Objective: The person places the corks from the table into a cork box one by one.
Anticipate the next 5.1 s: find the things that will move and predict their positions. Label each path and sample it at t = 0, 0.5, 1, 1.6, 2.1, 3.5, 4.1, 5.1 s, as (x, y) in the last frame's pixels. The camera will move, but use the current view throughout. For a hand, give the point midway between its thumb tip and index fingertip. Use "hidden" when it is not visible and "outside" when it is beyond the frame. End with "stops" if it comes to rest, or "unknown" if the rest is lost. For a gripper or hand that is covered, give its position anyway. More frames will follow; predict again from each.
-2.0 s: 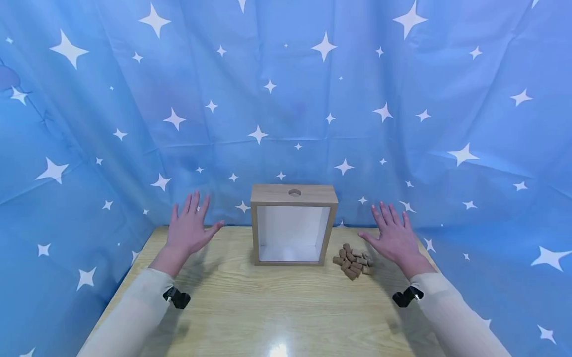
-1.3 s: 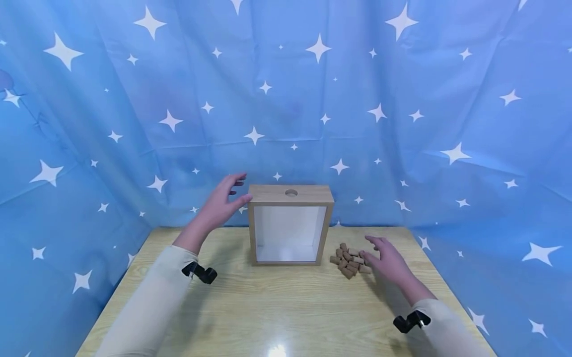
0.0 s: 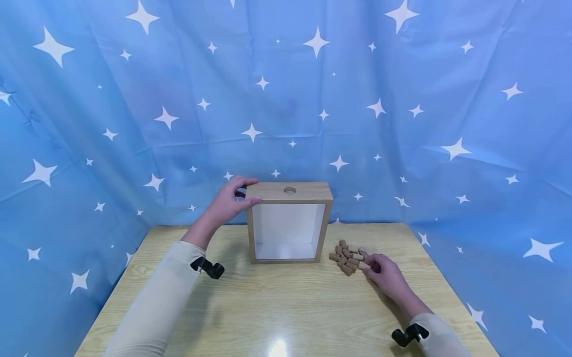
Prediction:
pale wine cork: (364, 266) (365, 258) (362, 230) (351, 200) (336, 186) (294, 184) (290, 188) (293, 242)
right hand: (372, 267) (374, 259) (370, 231) (361, 201) (346, 185) (303, 182) (299, 186) (348, 200)

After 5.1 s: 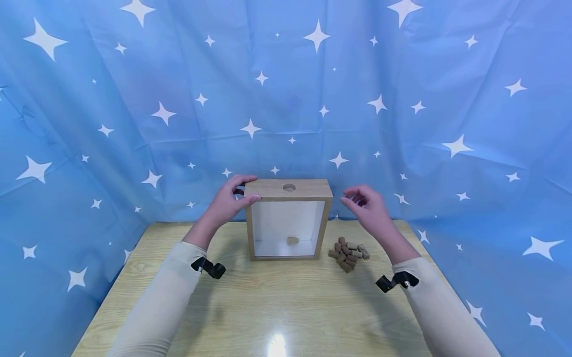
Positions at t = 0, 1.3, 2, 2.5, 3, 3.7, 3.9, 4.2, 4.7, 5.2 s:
pale printed wine cork: (363, 251) (364, 251) (371, 234) (368, 215) (360, 194) (338, 178) (329, 177) (317, 176) (296, 181) (291, 186)
right hand: (348, 197) (370, 250) (379, 233) (377, 215) (370, 197) (349, 179) (341, 176) (329, 175) (307, 176) (299, 181)

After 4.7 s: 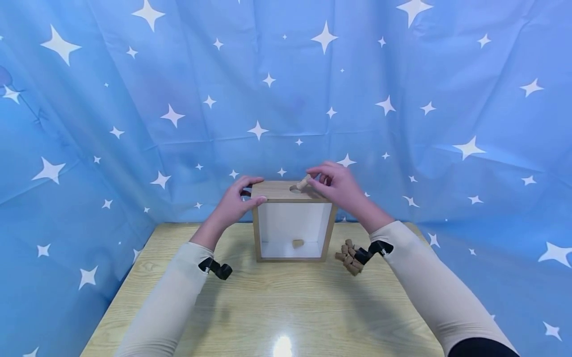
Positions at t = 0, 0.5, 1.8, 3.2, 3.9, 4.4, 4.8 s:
pale printed wine cork: (303, 182) (298, 188) (285, 248) stops
brown wine cork: (353, 270) (353, 270) (353, 270) (352, 268) (352, 268) (353, 257) (353, 238)
right hand: (314, 178) (306, 183) (366, 220) (357, 270) (359, 270) (360, 258) (359, 239)

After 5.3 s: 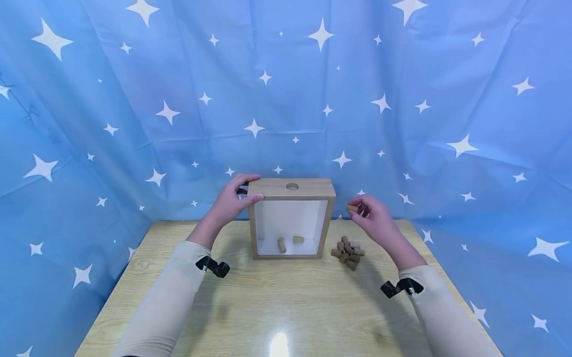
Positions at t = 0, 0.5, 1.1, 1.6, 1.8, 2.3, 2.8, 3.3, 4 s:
brown wine cork: (352, 208) (338, 179) (304, 178) (292, 182) (291, 185) (290, 243) stops
right hand: (356, 210) (344, 180) (313, 176) (300, 181) (298, 185) (300, 187) (331, 190) (357, 233) (358, 265)

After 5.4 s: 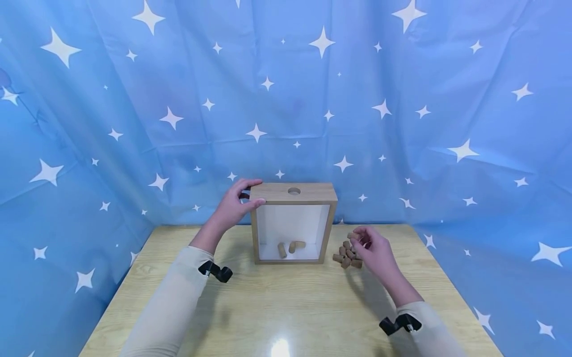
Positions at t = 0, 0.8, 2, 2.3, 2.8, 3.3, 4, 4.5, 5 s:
brown wine cork: (353, 237) (349, 206) (310, 180) (300, 182) (292, 188) (267, 247) stops
right hand: (360, 237) (358, 204) (320, 179) (308, 181) (302, 187) (311, 189) (348, 207) (356, 237) (362, 255)

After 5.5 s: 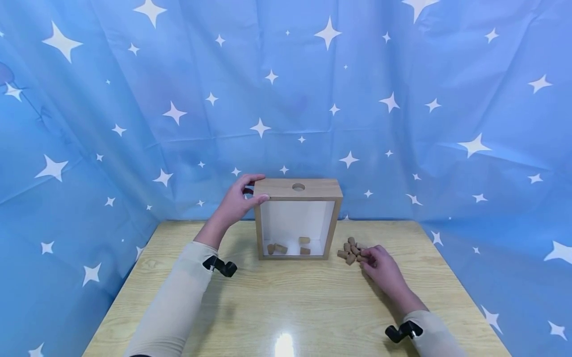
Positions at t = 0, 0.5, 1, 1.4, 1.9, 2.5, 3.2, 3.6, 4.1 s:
brown wine cork: (361, 260) (361, 260) (367, 255) (366, 243) (361, 231) (357, 209) (338, 180) (319, 176) (302, 183)
right hand: (368, 260) (369, 262) (374, 257) (373, 246) (368, 233) (363, 210) (348, 181) (327, 176) (309, 178)

